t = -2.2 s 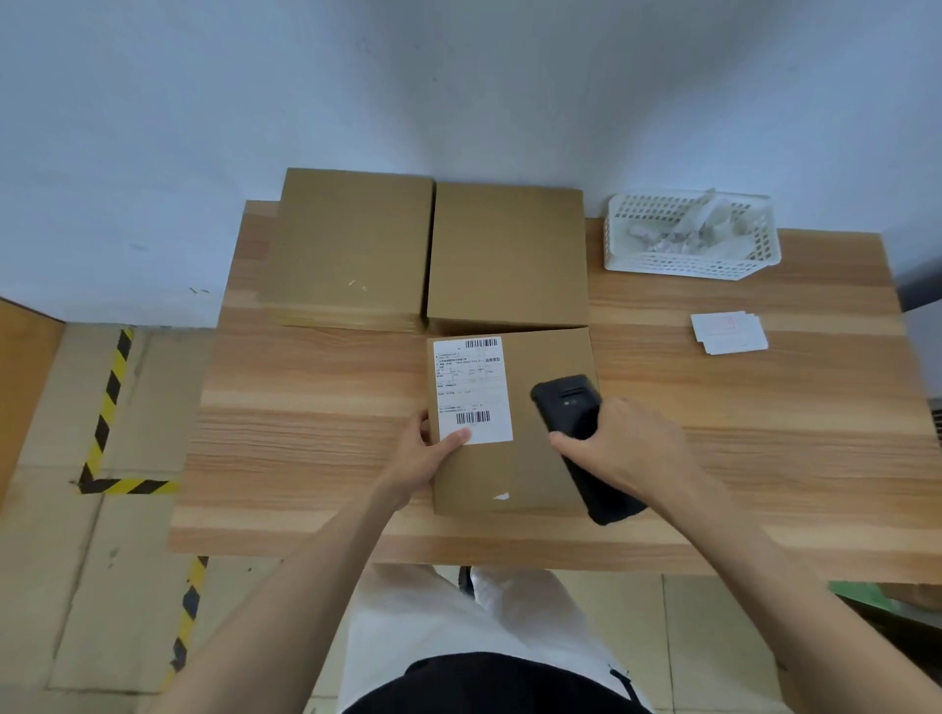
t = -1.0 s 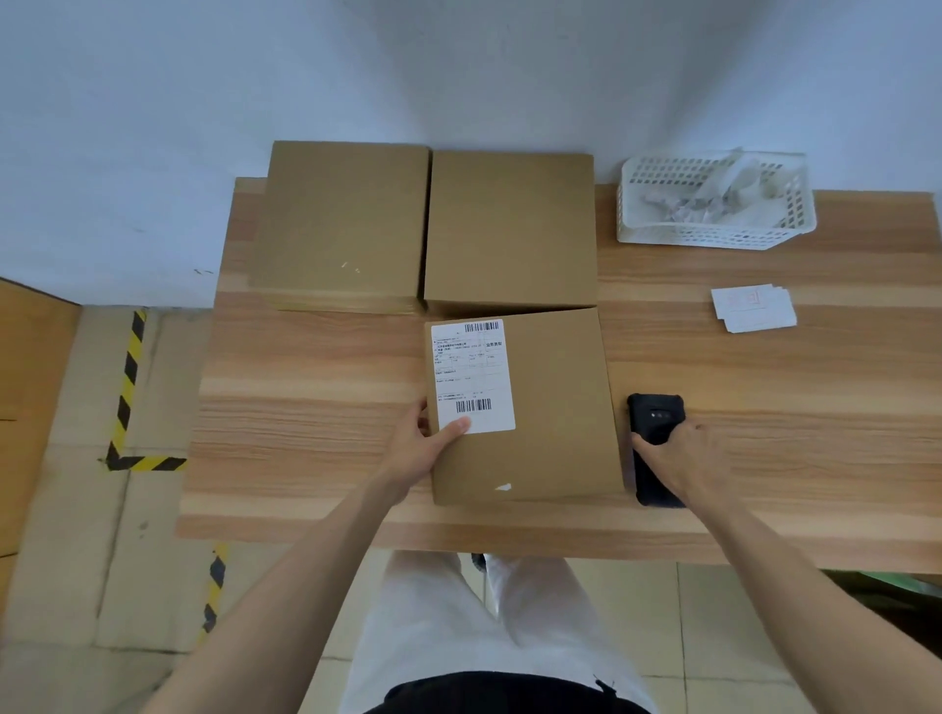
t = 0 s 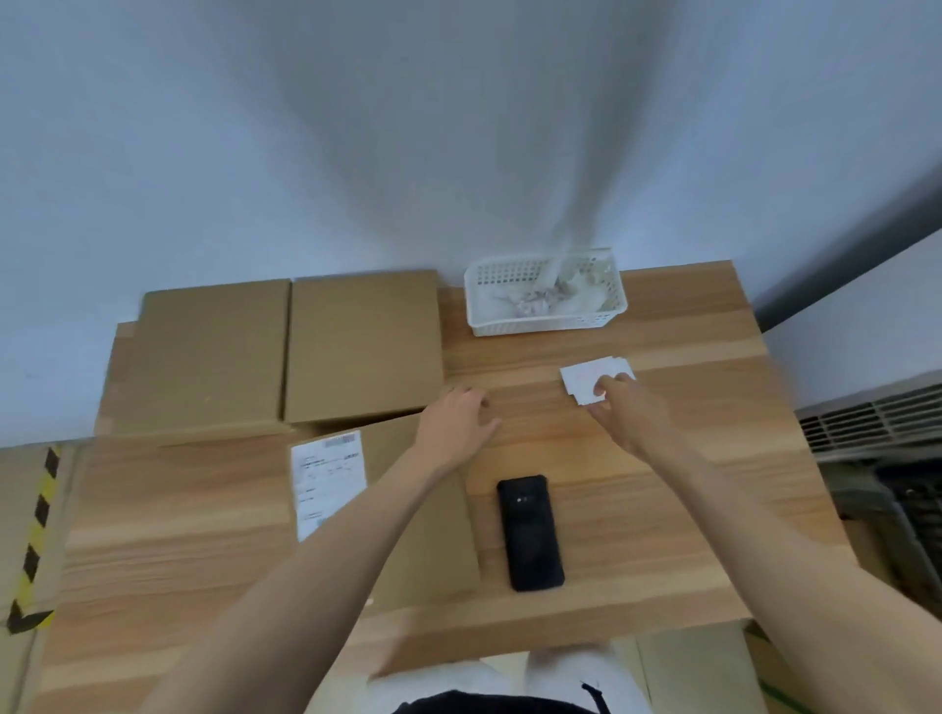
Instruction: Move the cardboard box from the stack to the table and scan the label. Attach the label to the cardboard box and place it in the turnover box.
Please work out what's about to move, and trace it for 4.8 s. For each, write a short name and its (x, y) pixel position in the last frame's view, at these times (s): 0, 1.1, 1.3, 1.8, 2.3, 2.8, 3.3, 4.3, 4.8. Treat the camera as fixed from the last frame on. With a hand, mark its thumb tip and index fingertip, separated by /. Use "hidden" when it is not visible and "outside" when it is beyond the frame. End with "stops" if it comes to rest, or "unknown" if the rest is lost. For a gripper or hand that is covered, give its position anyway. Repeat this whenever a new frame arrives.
white sticker label with red print: (598, 378) (586, 367) (587, 359) (560, 323) (542, 321) (659, 284) (773, 278) (935, 301) (907, 200)
left hand: (499, 414)/(487, 404) (561, 363)/(559, 367) (560, 356)/(553, 374) (522, 322)/(532, 330) (501, 344)/(477, 280) (638, 302)/(640, 286) (708, 282)/(708, 268) (840, 306)/(850, 287) (788, 309)/(797, 255)
right hand: (590, 402)/(598, 395) (606, 362)/(610, 359) (608, 349)/(608, 355) (600, 329)/(598, 330) (599, 348)/(589, 351) (687, 304)/(672, 316) (788, 310)/(787, 335) outside/(920, 329) (875, 305)/(847, 332)

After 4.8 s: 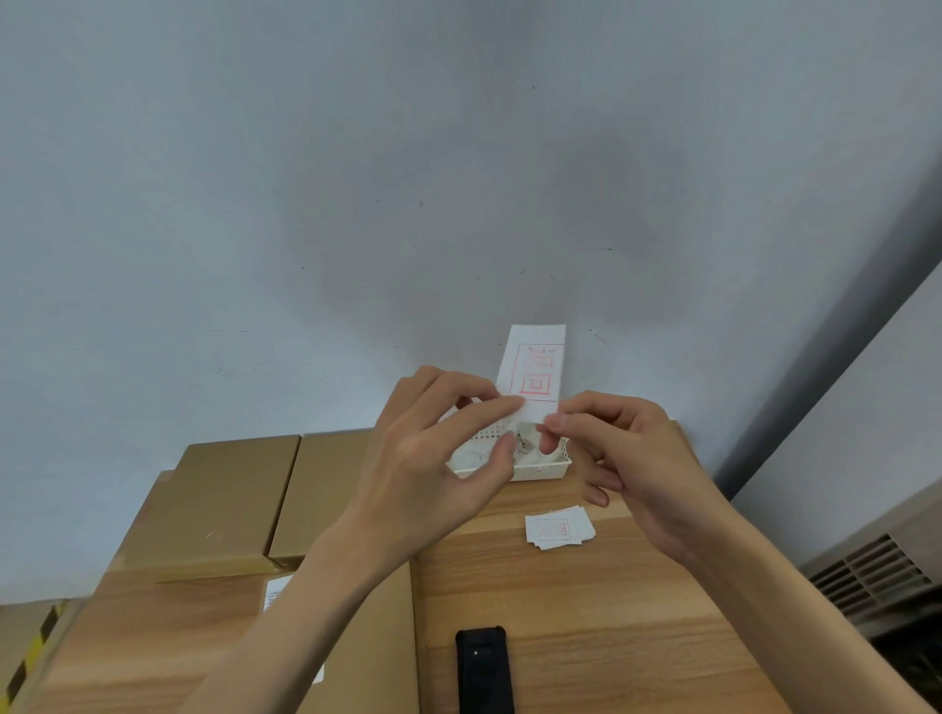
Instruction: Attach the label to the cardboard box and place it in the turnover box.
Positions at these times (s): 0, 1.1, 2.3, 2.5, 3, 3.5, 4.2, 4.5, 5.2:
white sticker label with red print: (531, 371) (532, 402) (536, 401) (534, 405) (485, 407) (498, 433) (448, 456) (452, 459) (423, 464)
translucent label backing paper: hidden hidden hidden hidden hidden (549, 431) (559, 428) (509, 428) hidden
left hand: (505, 424)/(509, 397) (506, 409)/(514, 390) (531, 441)/(536, 442) (527, 435)/(529, 440) (514, 421)/(525, 423) (464, 428)/(469, 430) (432, 441)/(441, 449) (435, 449)/(442, 453) (411, 452)/(414, 463)
right hand: (549, 422)/(540, 437) (551, 428)/(533, 438) (534, 443)/(535, 457) (534, 439)/(536, 454) (529, 427)/(524, 434) (580, 426)/(573, 430) (576, 425)/(567, 429) (525, 429)/(518, 442) (469, 425)/(475, 430)

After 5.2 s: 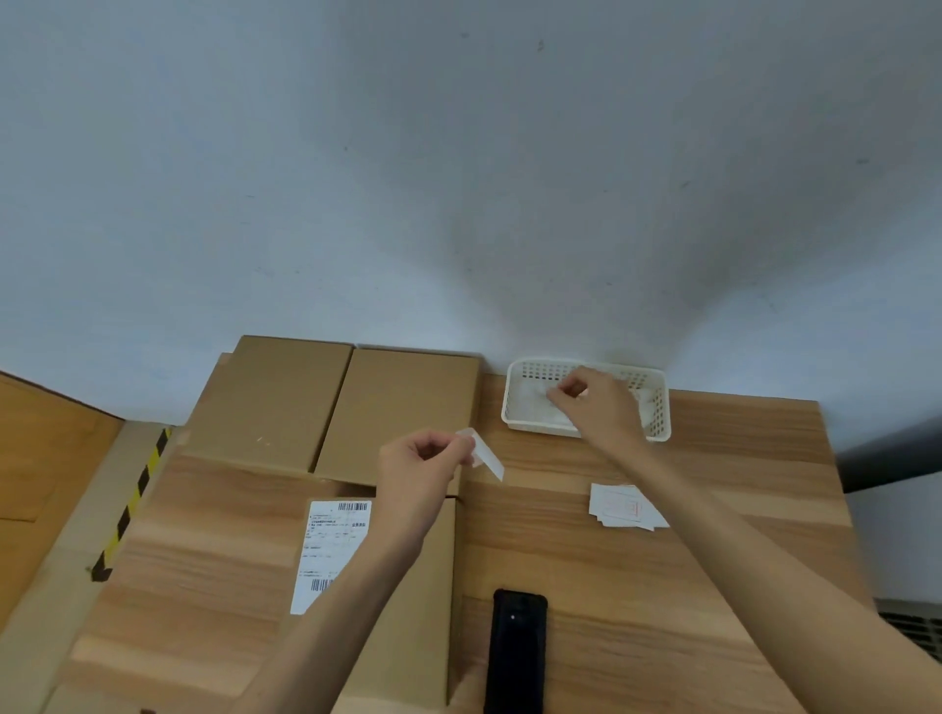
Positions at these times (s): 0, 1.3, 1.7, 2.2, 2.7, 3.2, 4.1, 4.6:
cardboard box with corner shipping label: (371, 592) (371, 592) (371, 592) (371, 592) (371, 592) (371, 592) (346, 558) (356, 307)
white sticker label with red print: (484, 455) (413, 586) (397, 630) (397, 636) (398, 636) (398, 636) (363, 626) (405, 427)
left hand: (470, 439)/(473, 458) (379, 598)/(370, 615) (365, 633)/(361, 639) (370, 629)/(344, 638) (359, 617)/(328, 632) (337, 638)/(302, 635) (254, 600)/(242, 533) (215, 356)/(169, 243)
right hand: (549, 392)/(555, 400) (453, 591)/(448, 608) (420, 637)/(425, 651) (419, 630)/(452, 642) (440, 615)/(459, 646) (419, 647)/(449, 639) (384, 599)/(421, 555) (447, 377)/(557, 286)

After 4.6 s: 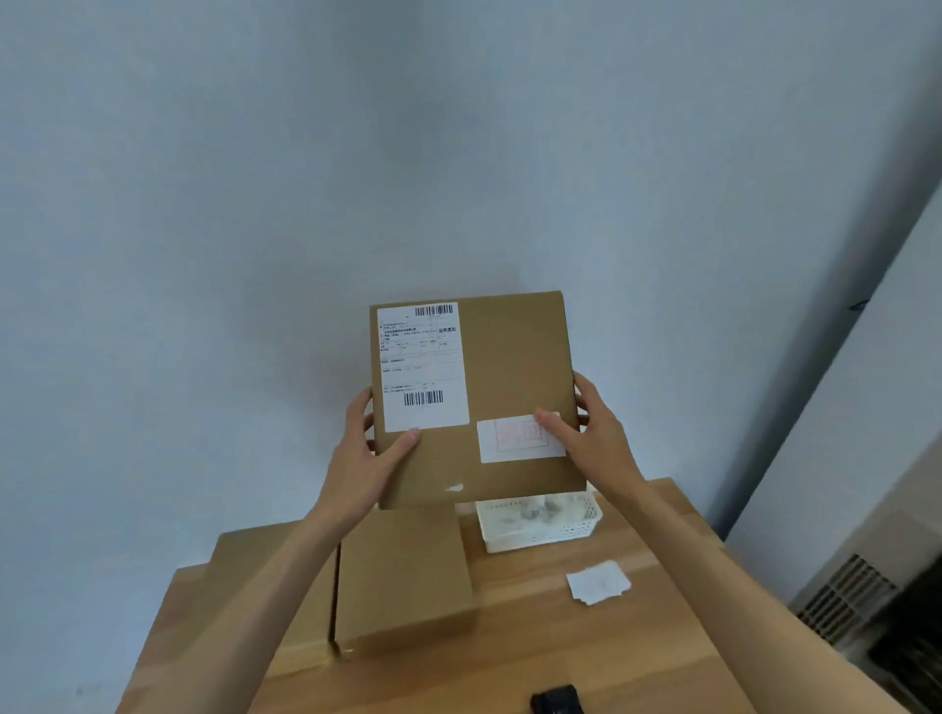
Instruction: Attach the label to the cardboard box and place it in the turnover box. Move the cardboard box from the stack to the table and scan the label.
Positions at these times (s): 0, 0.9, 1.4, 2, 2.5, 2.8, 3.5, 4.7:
cardboard box with corner shipping label: (475, 397) outside outside outside outside outside outside hidden
white sticker label with red print: (521, 437) outside outside outside outside outside outside hidden
left hand: (419, 427)/(380, 382) outside outside outside outside outside (838, 565)/(780, 525) (123, 700)/(115, 655)
right hand: (538, 406)/(562, 370) outside outside outside outside outside (912, 557)/(881, 529) (218, 643)/(249, 614)

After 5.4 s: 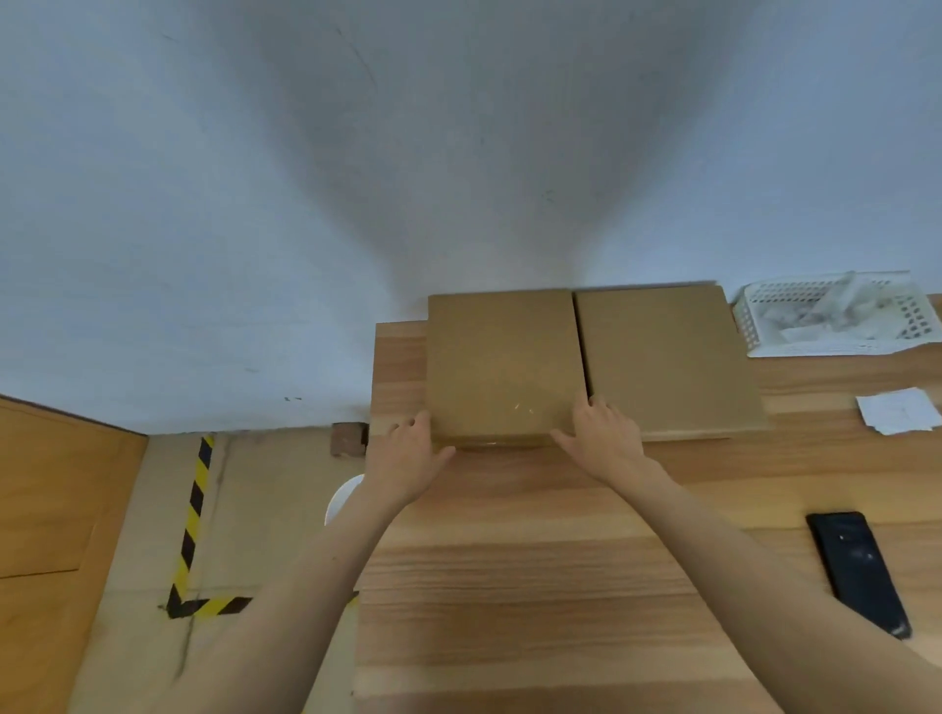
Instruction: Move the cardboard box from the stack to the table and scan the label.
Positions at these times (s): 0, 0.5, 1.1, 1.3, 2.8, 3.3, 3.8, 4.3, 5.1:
taped cardboard box with torn label remnants: (505, 368) (504, 366) (519, 382) (529, 420) (597, 490) (537, 405) (532, 335) (577, 407) (658, 548)
left hand: (450, 444)/(426, 434) (455, 441)/(432, 433) (462, 424)/(451, 420) (464, 435)/(453, 451) (538, 446)/(483, 353) (466, 408)/(439, 375) (482, 392)/(465, 393) (479, 411)/(418, 376) (610, 559)/(563, 511)
right hand: (552, 426)/(578, 411) (535, 424)/(584, 405) (575, 419)/(607, 386) (594, 426)/(611, 410) (608, 437)/(597, 355) (636, 354)/(672, 283) (584, 410)/(600, 388) (674, 424)/(665, 396) (766, 572)/(752, 544)

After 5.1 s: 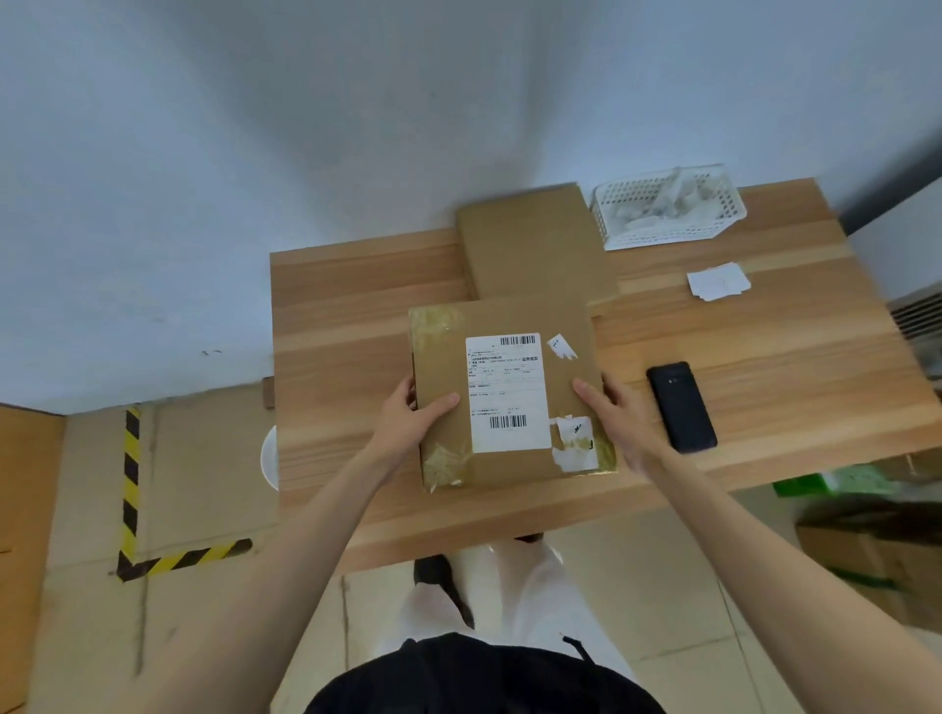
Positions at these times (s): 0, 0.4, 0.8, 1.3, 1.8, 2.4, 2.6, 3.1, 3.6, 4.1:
black handheld scanner: (681, 406) (681, 406) (681, 406) (681, 406) (684, 399) (703, 401) (703, 420) (716, 418) (715, 391) (689, 404)
taped cardboard box with torn label remnants: (509, 393) (574, 393) stops
left hand: (460, 396)/(433, 376) (536, 395)/(508, 383) stops
right hand: (577, 388)/(575, 376) (637, 378)/(633, 367) (632, 374)/(627, 368) (651, 406)/(707, 400) (655, 401)/(707, 399) (670, 398)/(709, 402) (666, 415)/(706, 418) (670, 413)/(719, 411) (679, 388)/(722, 387) (659, 401)/(701, 396)

